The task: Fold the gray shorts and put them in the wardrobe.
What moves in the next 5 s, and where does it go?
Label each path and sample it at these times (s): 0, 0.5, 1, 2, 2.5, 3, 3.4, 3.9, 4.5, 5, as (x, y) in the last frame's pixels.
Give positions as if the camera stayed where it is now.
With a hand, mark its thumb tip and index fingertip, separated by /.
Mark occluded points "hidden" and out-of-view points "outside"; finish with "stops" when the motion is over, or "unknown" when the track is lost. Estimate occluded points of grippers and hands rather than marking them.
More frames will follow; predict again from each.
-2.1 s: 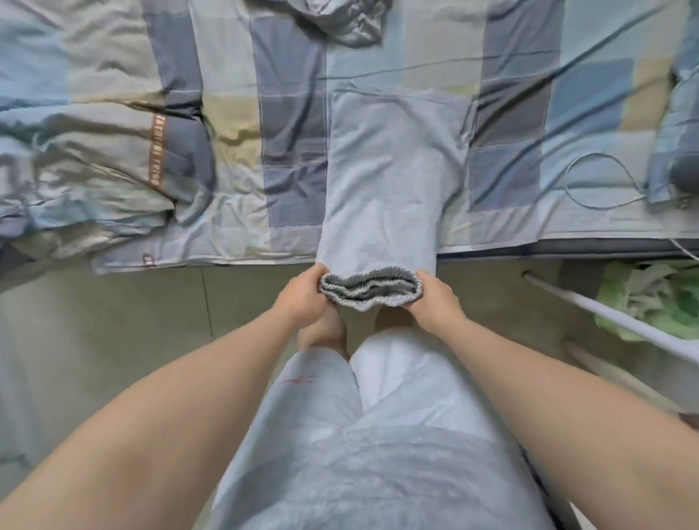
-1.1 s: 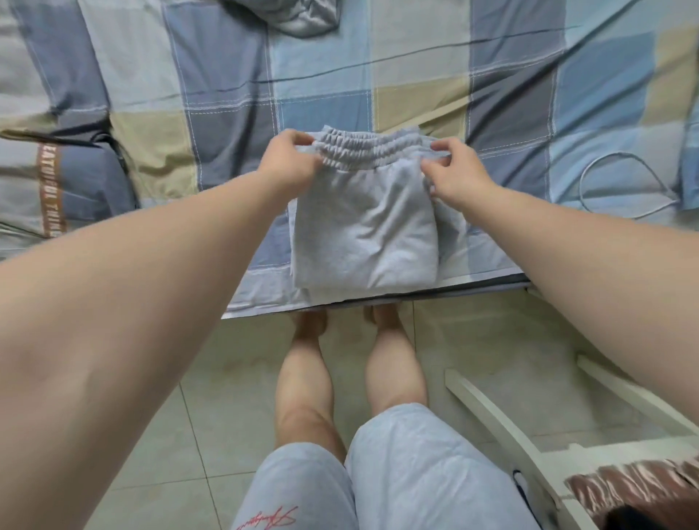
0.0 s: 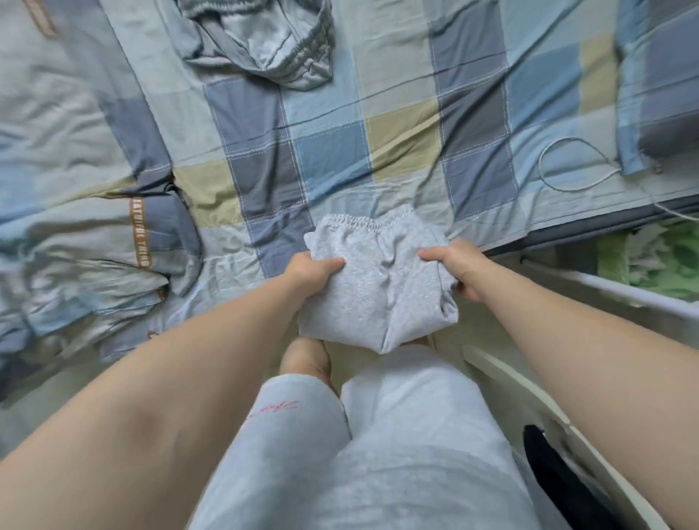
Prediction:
gray shorts with elastic waistband: (380, 279) (397, 342) outside outside outside outside outside outside outside outside
left hand: (344, 261)/(332, 265) (333, 297)/(318, 283) outside outside outside outside outside outside outside outside
right hand: (415, 257)/(419, 256) (496, 358)/(501, 336) outside outside outside outside outside outside outside outside

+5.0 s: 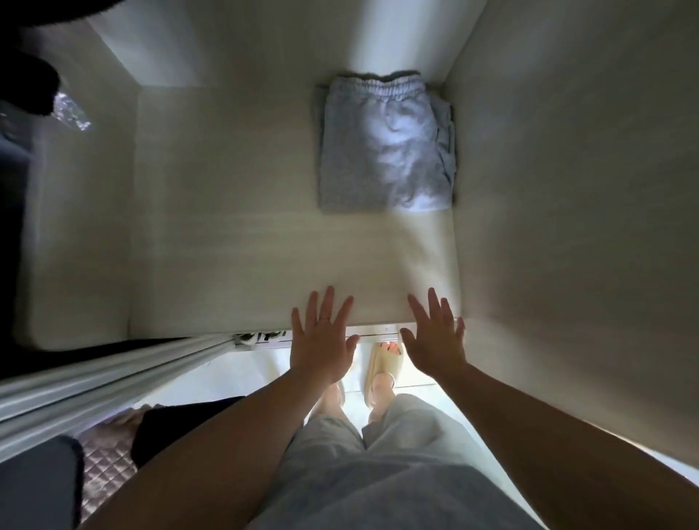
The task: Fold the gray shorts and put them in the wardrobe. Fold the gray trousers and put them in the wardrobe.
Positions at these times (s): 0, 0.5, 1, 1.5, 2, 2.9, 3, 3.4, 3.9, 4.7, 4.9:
left hand: (355, 331)/(347, 292) (371, 406)/(348, 359) outside outside outside outside outside outside outside outside outside
right hand: (403, 328)/(413, 293) (440, 397)/(442, 348) outside outside outside outside outside outside outside outside outside

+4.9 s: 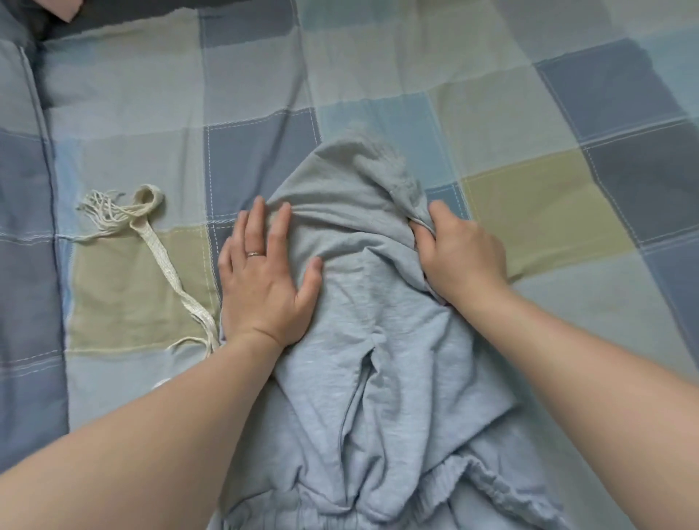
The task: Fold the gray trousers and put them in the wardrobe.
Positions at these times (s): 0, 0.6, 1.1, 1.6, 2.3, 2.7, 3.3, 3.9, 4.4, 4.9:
light gray drawstring shorts: (371, 344) (380, 452) outside hidden hidden hidden hidden hidden hidden hidden
left hand: (318, 258)/(286, 209) (288, 433)/(275, 440) unknown
right hand: (415, 219)/(432, 226) (437, 460)/(441, 465) unknown

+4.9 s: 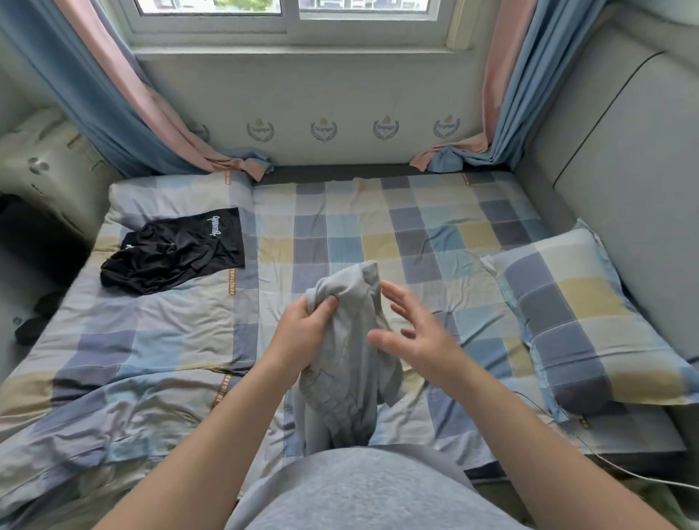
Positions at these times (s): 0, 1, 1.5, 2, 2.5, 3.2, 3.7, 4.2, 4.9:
light gray drawstring shorts: (344, 355) (396, 361) (357, 327) (357, 355) (343, 373) (340, 337) (352, 334) (341, 341) (340, 367)
left hand: (335, 296)/(343, 302) (366, 309)/(364, 314) (266, 312)/(281, 301) (213, 350)/(220, 344) (227, 371)/(225, 363) (233, 305)/(232, 322) (261, 300)/(282, 300) (353, 319)/(344, 289) (313, 322)/(319, 302)
right hand: (366, 335)/(373, 282) (381, 287)/(380, 279) (460, 286)/(440, 283) (482, 301)/(463, 298) (463, 323)/(461, 319) (453, 281)/(462, 291) (427, 279)/(424, 284) (349, 293)/(345, 300) (368, 344)/(363, 313)

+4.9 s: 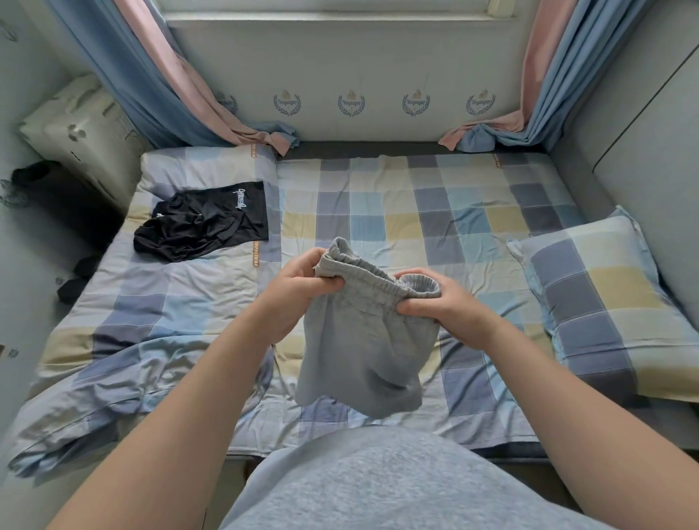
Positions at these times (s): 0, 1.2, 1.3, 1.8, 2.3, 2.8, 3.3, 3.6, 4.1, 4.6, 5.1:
light gray drawstring shorts: (366, 333) (356, 329) (353, 354) (346, 394) (345, 374) (343, 375) (337, 387) (315, 427) (320, 515) outside hidden
left hand: (343, 288)/(348, 270) (324, 370)/(328, 363) (319, 407)/(325, 402) (316, 480)/(318, 481) (317, 362)/(320, 357) (323, 377)/(303, 379) (318, 389)/(310, 393) (295, 410)/(289, 410) (311, 459)/(310, 450) outside unknown
right hand: (395, 313)/(390, 283) (385, 364)/(393, 357) (382, 406)/(385, 397) (366, 477)/(368, 467) (356, 338)/(361, 336) (364, 378)/(393, 372) (356, 399)/(360, 396) (340, 429)/(343, 431) outside outside unknown

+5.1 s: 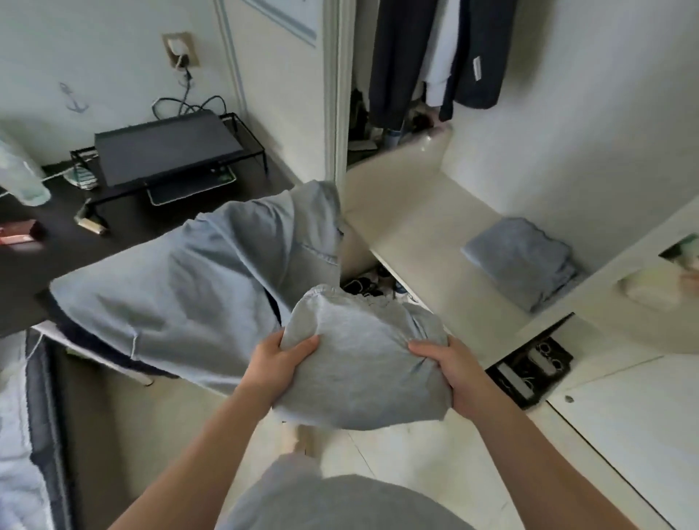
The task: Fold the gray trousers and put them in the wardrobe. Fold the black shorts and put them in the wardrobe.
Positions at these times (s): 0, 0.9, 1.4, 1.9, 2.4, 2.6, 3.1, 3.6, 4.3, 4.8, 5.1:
light gray drawstring shorts: (364, 358) (451, 230) (532, 232) (517, 251) (521, 256) (521, 256) (521, 256) (521, 256) hidden hidden hidden
left hand: (319, 336)/(312, 337) (441, 210)/(438, 212) (516, 212)/(512, 212) (487, 255)/(496, 245) (478, 259)/(487, 247) (454, 267)/(458, 255) (423, 256)/(427, 241) (391, 283)/(383, 260) (148, 449)/(110, 428) outside unknown
right hand: (400, 352)/(403, 337) (481, 234)/(490, 236) (553, 246)/(573, 241) (498, 274)/(520, 269) (489, 282)/(512, 278) (478, 283)/(499, 284) (453, 277)/(474, 268) (424, 295)/(435, 272) (204, 428)/(191, 382) outside outside

